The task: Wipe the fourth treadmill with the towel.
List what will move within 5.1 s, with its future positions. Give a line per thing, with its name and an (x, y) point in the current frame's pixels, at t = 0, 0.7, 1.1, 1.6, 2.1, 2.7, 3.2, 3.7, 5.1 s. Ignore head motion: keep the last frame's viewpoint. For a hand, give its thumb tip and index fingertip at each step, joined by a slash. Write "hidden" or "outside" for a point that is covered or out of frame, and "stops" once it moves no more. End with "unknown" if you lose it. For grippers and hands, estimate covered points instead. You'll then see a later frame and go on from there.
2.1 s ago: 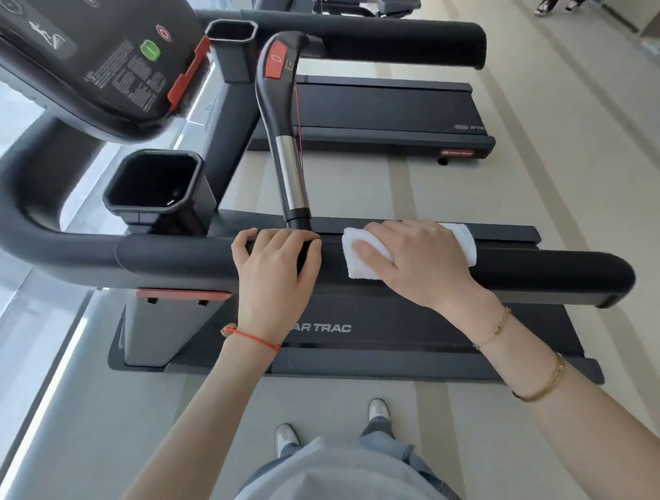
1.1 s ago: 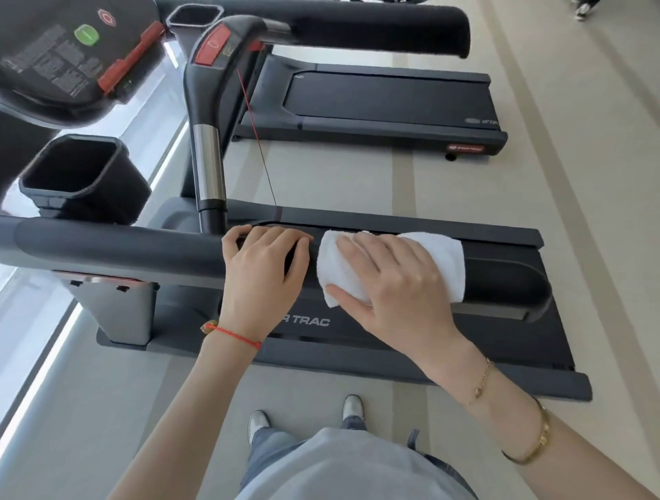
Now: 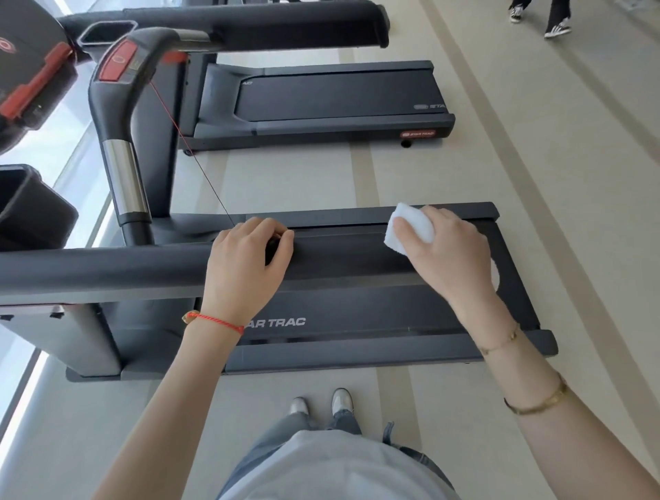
white towel: (423, 235) (406, 239) (314, 242) (157, 248) outside outside (28, 162) outside (34, 197)
left hand: (284, 231)/(282, 241) (281, 231)/(289, 244) (218, 242)/(230, 238) (27, 251)/(43, 244) outside outside outside outside outside
right hand: (404, 220)/(423, 239) (355, 233)/(374, 238) (251, 248)/(287, 238) (87, 250)/(139, 244) outside outside outside/(35, 152) outside (6, 184)/(46, 176)

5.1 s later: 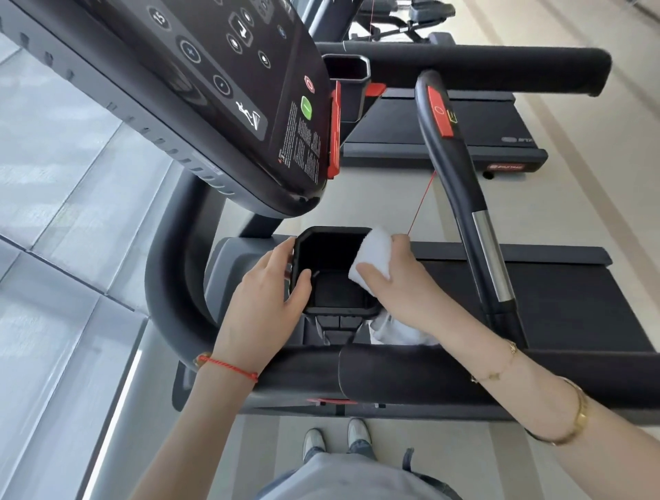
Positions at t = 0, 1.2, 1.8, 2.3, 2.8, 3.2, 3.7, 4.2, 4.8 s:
white towel: (379, 273) (340, 240) (359, 245) (379, 260) (397, 297) (387, 289) (389, 283) (363, 273) (366, 244)
right hand: (360, 260)/(380, 247) (327, 236)/(342, 226) (337, 234)/(348, 226) (362, 233)/(373, 239) (341, 324)/(327, 295) (346, 328)/(350, 308) (347, 320)/(354, 308) (359, 283)/(370, 252) (359, 241)/(365, 220)

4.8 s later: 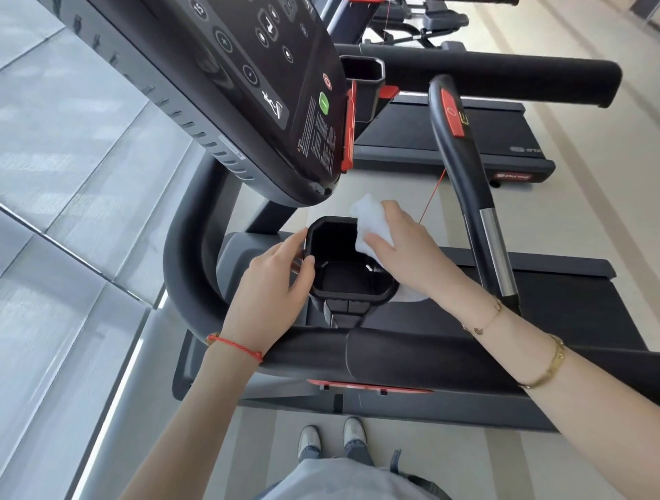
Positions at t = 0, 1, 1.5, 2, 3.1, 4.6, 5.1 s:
white towel: (375, 235) (345, 231) (365, 237) (378, 244) (381, 254) (362, 249) (376, 264)
right hand: (369, 232)/(376, 212) (333, 232)/(340, 211) (342, 235)/(356, 219) (368, 230)/(349, 206) (381, 252)/(373, 212) (339, 257)/(379, 282) (377, 264)/(374, 224)

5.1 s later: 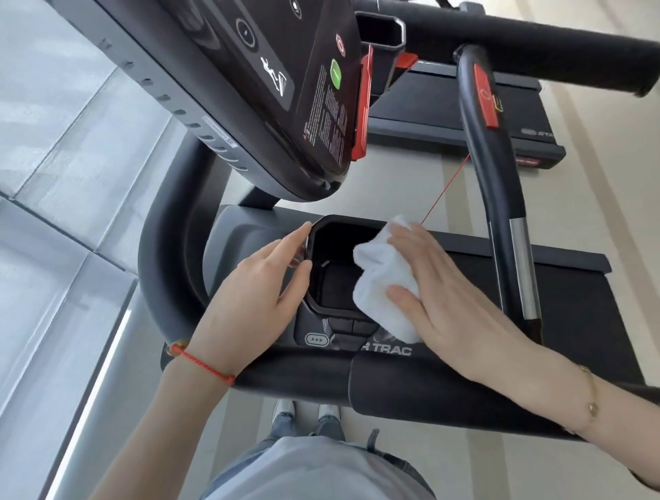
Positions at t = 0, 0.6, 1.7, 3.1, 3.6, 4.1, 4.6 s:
white towel: (388, 280) (391, 255) (382, 256) (354, 309) (319, 302) (310, 252) (299, 294)
left hand: (308, 263)/(312, 219) (306, 263)/(311, 220) (307, 264)/(312, 219) (305, 264)/(312, 219) (288, 261)/(309, 221) (259, 268)/(281, 239) (267, 275)/(287, 256)
right hand: (390, 283)/(388, 232) (364, 248)/(374, 223) (349, 237)/(363, 220) (355, 340)/(354, 297) (304, 307)/(336, 305) (292, 241)/(321, 236) (304, 287)/(325, 293)

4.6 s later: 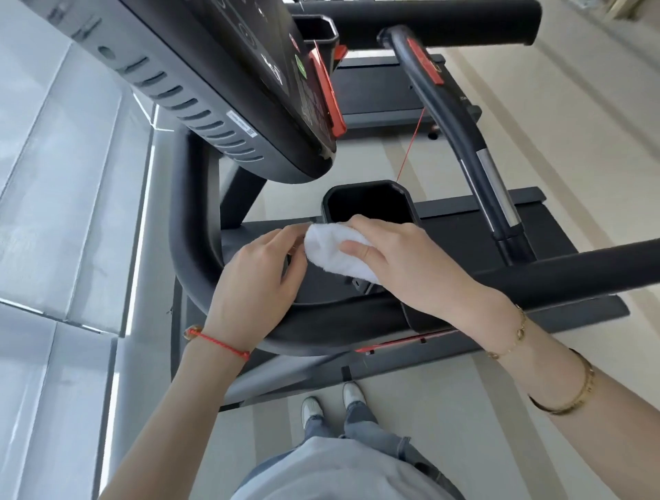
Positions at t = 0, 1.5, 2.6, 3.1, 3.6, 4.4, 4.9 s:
white towel: (338, 250) (534, 295) (570, 289) (595, 283) (638, 273) outside outside
left hand: (303, 246)/(313, 227) (454, 283)/(455, 271) (460, 283)/(452, 281) (464, 281)/(452, 283) (554, 260)/(543, 262) outside outside/(657, 254)
right hand: (343, 241)/(358, 246) (513, 312)/(486, 276) (541, 297)/(537, 257) (583, 270)/(561, 251) (630, 258)/(602, 243) outside outside

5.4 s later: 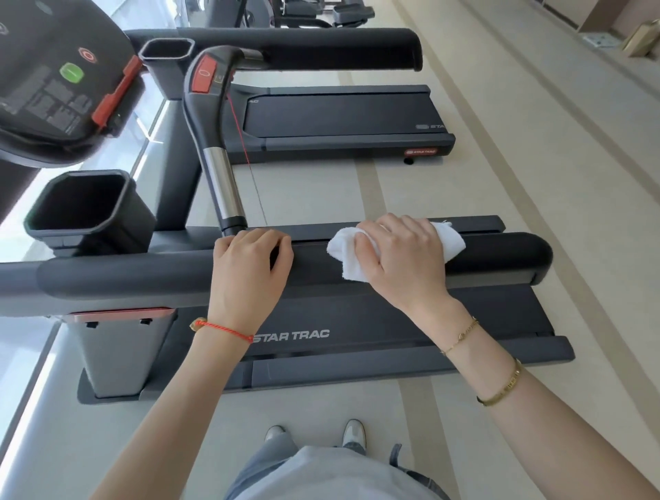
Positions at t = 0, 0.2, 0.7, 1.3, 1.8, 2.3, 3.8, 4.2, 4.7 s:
white towel: (392, 247) (344, 250) (225, 256) (187, 262) (202, 256) (202, 260) (409, 255) (449, 254) (514, 250)
left hand: (277, 238)/(280, 251) (231, 241)/(237, 258) (110, 252)/(128, 257) (89, 249)/(108, 260) (85, 249)/(104, 261) (83, 249)/(104, 262) (317, 237)/(323, 248) (364, 238)/(366, 249) (417, 238)/(419, 243)
right hand: (367, 229)/(365, 238) (317, 231)/(319, 238) (189, 239)/(206, 245) (149, 254)/(163, 236) (171, 238)/(180, 234) (174, 241)/(187, 232) (392, 244)/(385, 226) (432, 244)/(421, 226) (508, 230)/(493, 221)

